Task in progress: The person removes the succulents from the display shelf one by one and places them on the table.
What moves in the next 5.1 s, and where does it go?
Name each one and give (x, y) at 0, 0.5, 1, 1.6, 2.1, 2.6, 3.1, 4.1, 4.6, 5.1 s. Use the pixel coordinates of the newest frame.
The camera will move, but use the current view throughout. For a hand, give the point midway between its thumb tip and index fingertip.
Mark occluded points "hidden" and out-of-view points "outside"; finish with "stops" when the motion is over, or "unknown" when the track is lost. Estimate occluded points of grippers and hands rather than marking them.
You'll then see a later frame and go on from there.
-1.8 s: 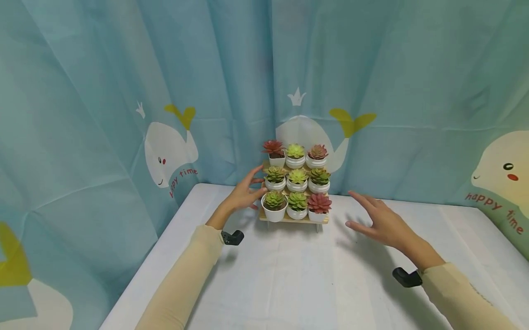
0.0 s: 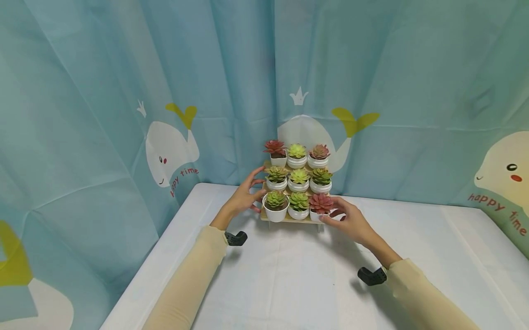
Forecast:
red succulent in square white pot: (320, 207) (320, 207) (325, 207) (342, 201) (353, 195) (359, 194) (362, 195) (360, 199) stops
right hand: (321, 209) (321, 209) (327, 210) (344, 203) (356, 196) (362, 195) (365, 196) (363, 200) stops

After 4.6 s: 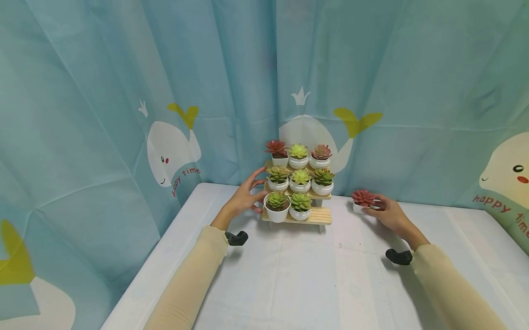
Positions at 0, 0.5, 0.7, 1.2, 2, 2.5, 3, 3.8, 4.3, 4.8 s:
right hand: (366, 202) (366, 202) (366, 202) (372, 199) (385, 188) (389, 185) (371, 191) (327, 204) (313, 208) (305, 209)

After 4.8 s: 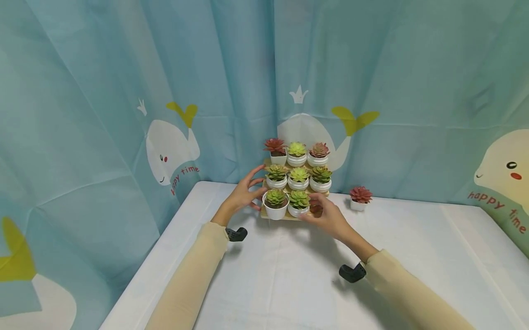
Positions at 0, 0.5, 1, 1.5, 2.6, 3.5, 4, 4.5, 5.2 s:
green succulent in ribbed white pot: (298, 204) (299, 204) (299, 203) (299, 204) (300, 203) (318, 203) (335, 204) (370, 198) (396, 198)
right hand: (304, 206) (302, 204) (302, 205) (301, 205) (303, 204) (319, 204) (339, 206) (374, 200) (399, 200)

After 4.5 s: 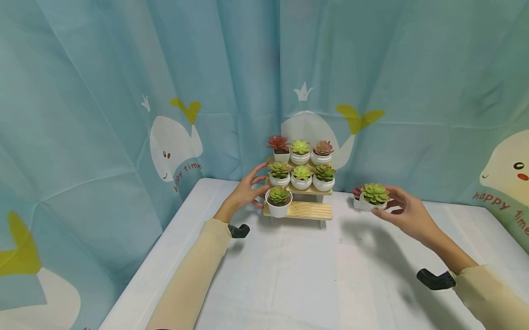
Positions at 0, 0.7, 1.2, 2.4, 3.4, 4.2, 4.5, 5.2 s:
green succulent in ribbed white pot: (374, 197) (400, 197) (400, 198) (391, 202) stops
right hand: (378, 199) (403, 200) (403, 199) (396, 203) (397, 204) (400, 201) (403, 197) (400, 194)

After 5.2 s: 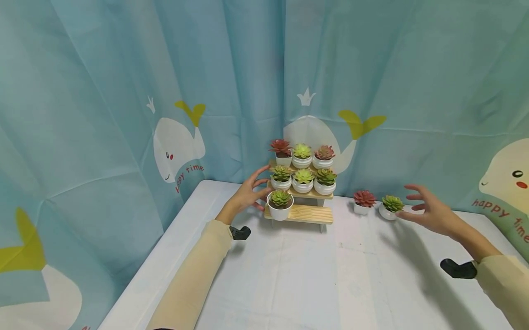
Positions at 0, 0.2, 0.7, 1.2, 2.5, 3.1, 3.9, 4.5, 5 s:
right hand: (401, 200) (395, 199) (371, 198) (343, 201) (287, 203) (283, 202) (282, 201) (283, 201) (290, 200)

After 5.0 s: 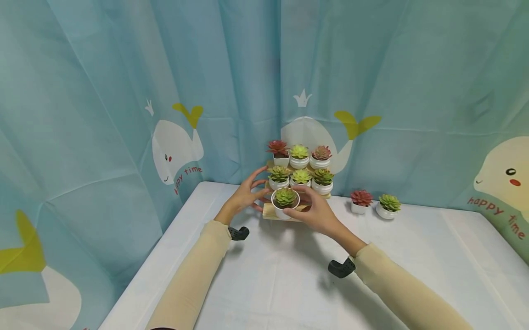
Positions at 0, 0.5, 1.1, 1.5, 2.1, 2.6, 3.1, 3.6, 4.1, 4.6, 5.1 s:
green succulent in wide-rimmed white pot: (285, 203) (292, 205) (313, 210) (335, 210) (368, 208) (393, 205) (411, 203) (421, 205) (422, 208) stops
right hand: (287, 200) (293, 202) (316, 207) (338, 209) (372, 208) (399, 205) (417, 203) (428, 203) (431, 207) stops

